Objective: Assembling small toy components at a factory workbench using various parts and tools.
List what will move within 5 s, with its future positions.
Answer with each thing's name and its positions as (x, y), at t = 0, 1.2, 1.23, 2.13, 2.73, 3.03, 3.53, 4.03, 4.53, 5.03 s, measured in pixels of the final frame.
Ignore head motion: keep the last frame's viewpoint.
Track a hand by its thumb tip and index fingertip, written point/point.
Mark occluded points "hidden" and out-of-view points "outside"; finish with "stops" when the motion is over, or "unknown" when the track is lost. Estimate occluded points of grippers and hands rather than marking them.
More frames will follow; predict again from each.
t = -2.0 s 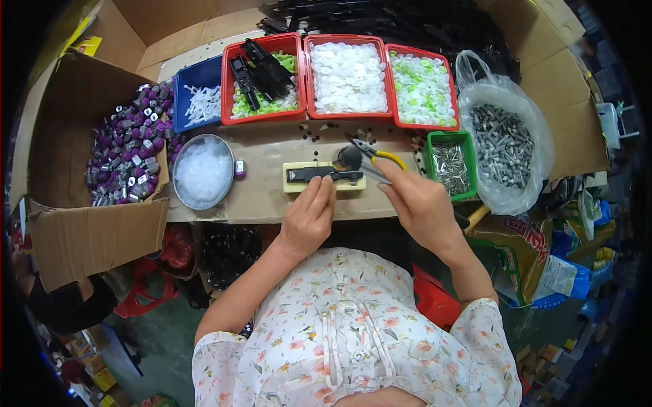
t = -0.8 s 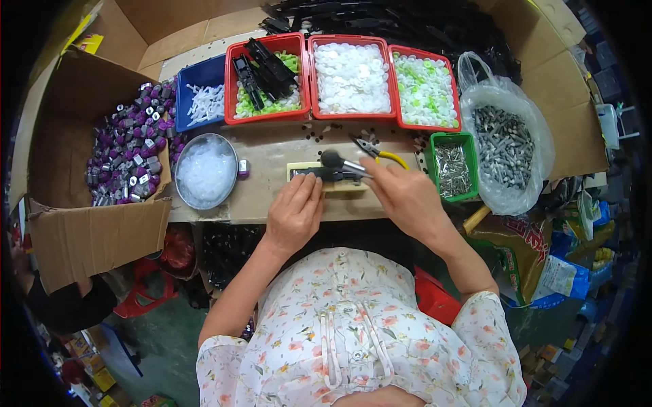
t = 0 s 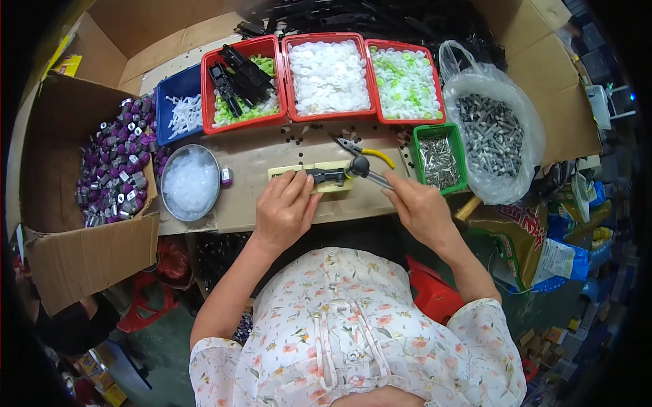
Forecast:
small hammer with black grip: (397, 188) (439, 110) stops
yellow-handled pliers: (363, 152) (369, 158) (369, 158) (360, 205) (363, 156) (357, 149) (349, 143) stops
assembled black toy gearbox: (314, 176) (291, 167) (291, 170) (308, 230) hidden hidden hidden hidden hidden hidden
black plastic gearbox half-shell: hidden hidden hidden hidden hidden hidden hidden hidden (244, 78) (215, 73)
black plastic gearbox half-shell: hidden hidden hidden hidden hidden hidden hidden (247, 50) (269, 41) (247, 64)
left hand: (314, 195)/(311, 178) (291, 161)/(290, 138) (295, 164)/(293, 141) (307, 212)/(326, 217) (250, 264)/(246, 254) (241, 214)/(241, 201) (237, 178)/(244, 160) (251, 149)/(258, 134) (233, 49)/(224, 41) (182, 64)/(182, 57)
right hand: (393, 193)/(388, 172) (385, 167)/(383, 165) (384, 169)/(382, 166) (373, 213)/(370, 207) (378, 175)/(373, 161) (372, 174)/(370, 151) (285, 99)/(285, 89) (246, 59)/(261, 47) (261, 37)/(272, 30) (250, 63)/(261, 49)

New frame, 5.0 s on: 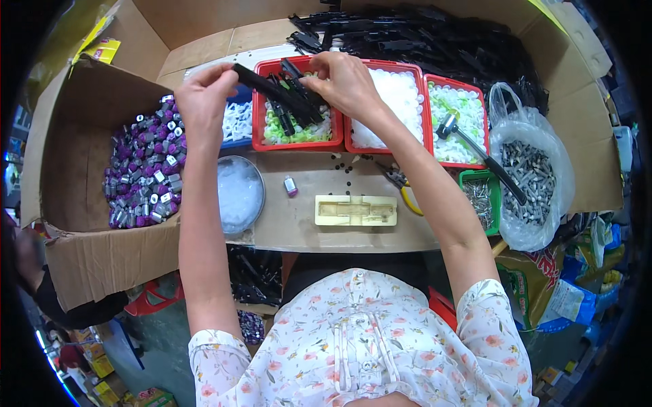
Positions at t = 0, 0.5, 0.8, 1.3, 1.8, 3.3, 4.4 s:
black plastic gearbox half-shell: (267, 88) (316, 179) (353, 201) (346, 208) stops
small purple and silver motor: (290, 185) (290, 185) (290, 185) (290, 185) (290, 185) (330, 208) (320, 208)
left hand: (233, 72)/(233, 65) (294, 157)/(296, 152) (321, 197)/(315, 189) (323, 221)/(322, 214) (322, 228)/(320, 216) (326, 218)/(327, 205) (316, 128)/(310, 121)
right hand: (304, 81)/(315, 68) (337, 207)/(335, 176) (373, 204)/(366, 195) (374, 211)/(359, 202) (324, 194)/(308, 187) (353, 221)/(348, 203) (476, 197)/(478, 195)

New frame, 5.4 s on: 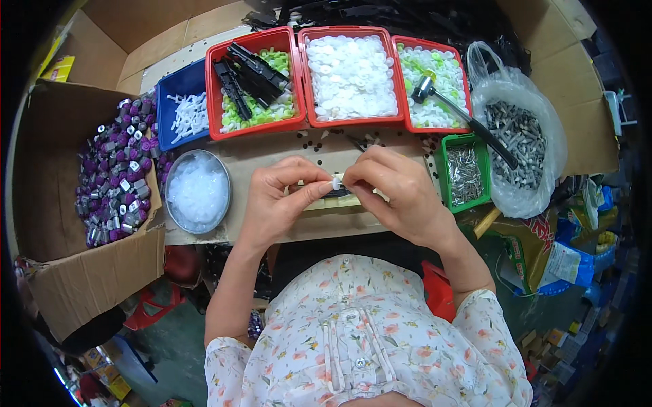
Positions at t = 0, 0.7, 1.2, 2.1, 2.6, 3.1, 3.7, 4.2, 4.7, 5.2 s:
small white plastic gear: (336, 183) (333, 190) (326, 205) (308, 192) (308, 192) (307, 193) hidden hidden hidden hidden
thin metal axle pin: (342, 182) (336, 188) (317, 204) (316, 192) (315, 192) (313, 191) hidden hidden hidden hidden
left hand: (328, 190)/(329, 181) (327, 196)/(331, 197) (331, 219)/(328, 192) (314, 215)/(316, 195) (319, 216)/(320, 198) (316, 213)/(318, 197) (314, 206)/(312, 191) (348, 109)/(350, 100) (350, 107)/(362, 103) (357, 95)/(354, 89)
right hand: (356, 187)/(352, 179) (346, 196)/(345, 186) (336, 205)/(333, 197) (331, 192)/(327, 183) (330, 193)/(325, 184) (333, 195)/(322, 184) (466, 173)/(465, 165) (464, 171)/(466, 165) (453, 164)/(455, 158) (404, 137)/(405, 128)

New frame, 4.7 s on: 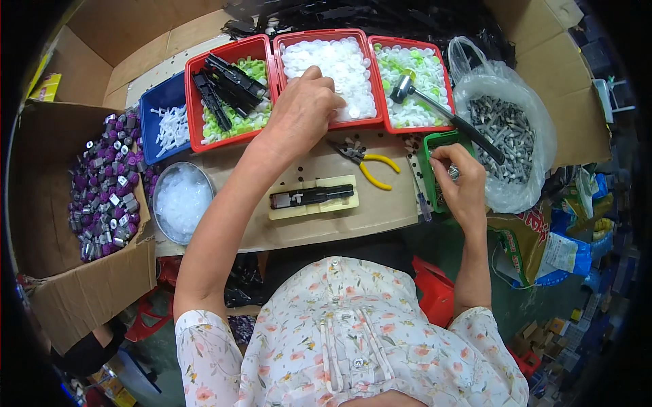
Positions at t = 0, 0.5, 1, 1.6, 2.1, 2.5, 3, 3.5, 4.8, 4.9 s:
flat white plastic gear: hidden (336, 95) (339, 137) (337, 155) (328, 159) (326, 162) (327, 175) (317, 191) (303, 196) (303, 196)
thin metal axle pin: hidden (374, 132) (342, 143) (341, 151) (331, 161) (324, 168) (328, 178) hidden hidden hidden
left hand: (329, 110)/(340, 106) (333, 99)/(330, 92) (331, 139)/(333, 131) (330, 161)/(334, 151) (319, 160)/(321, 152) (312, 170)/(314, 157) (316, 180)/(319, 168) (315, 203)/(311, 181) (304, 220)/(307, 205) (305, 219)/(308, 204)
right hand: (436, 162)/(439, 155) (382, 138)/(383, 129) (351, 149)/(351, 138) (339, 160)/(341, 144) (335, 173)/(336, 163) (326, 172)/(330, 154) (332, 177)/(329, 166) (327, 195)/(322, 187) (320, 203)/(314, 195) (321, 203)/(315, 195)

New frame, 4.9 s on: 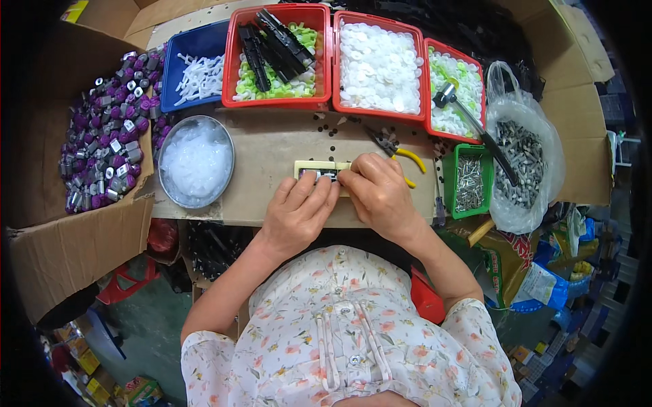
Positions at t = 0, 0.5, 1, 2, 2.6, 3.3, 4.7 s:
small white plastic gear: hidden hidden hidden hidden (451, 138) (438, 146) (416, 179)
thin metal axle pin: hidden hidden hidden hidden (445, 144) (428, 150) (402, 172)
left hand: (324, 201)/(333, 186) (323, 204)/(328, 185) (329, 202)/(336, 186) (438, 123)/(440, 125) (432, 137)/(433, 131) (416, 150)/(423, 142) (393, 187)/(397, 173)
right hand: (347, 187)/(344, 178) (346, 189)/(343, 180) (451, 170)/(452, 159) (469, 181)/(472, 178) (447, 155)/(451, 148) (433, 163)/(436, 155) (412, 191)/(417, 180)

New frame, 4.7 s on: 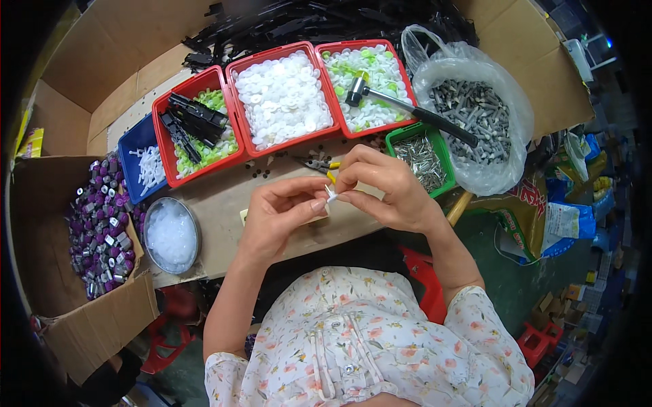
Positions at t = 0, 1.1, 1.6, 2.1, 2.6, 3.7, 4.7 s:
small white plastic gear: (331, 195) (293, 208) (285, 214) (284, 212) hidden (286, 210) (286, 210)
thin metal axle pin: (328, 189) (291, 211) (284, 215) (286, 215) hidden hidden hidden
left hand: (325, 206)/(329, 190) (288, 223)/(272, 196) (292, 235)/(285, 222) (294, 231)/(288, 218) (288, 232)/(286, 220) (201, 188)/(196, 178) (158, 152)/(153, 143)
right hand: (342, 204)/(342, 192) (309, 212)/(304, 204) (303, 214)/(297, 207) (302, 213)/(294, 206) (300, 222)/(288, 209) (465, 97)/(470, 100) (470, 93)/(467, 91)

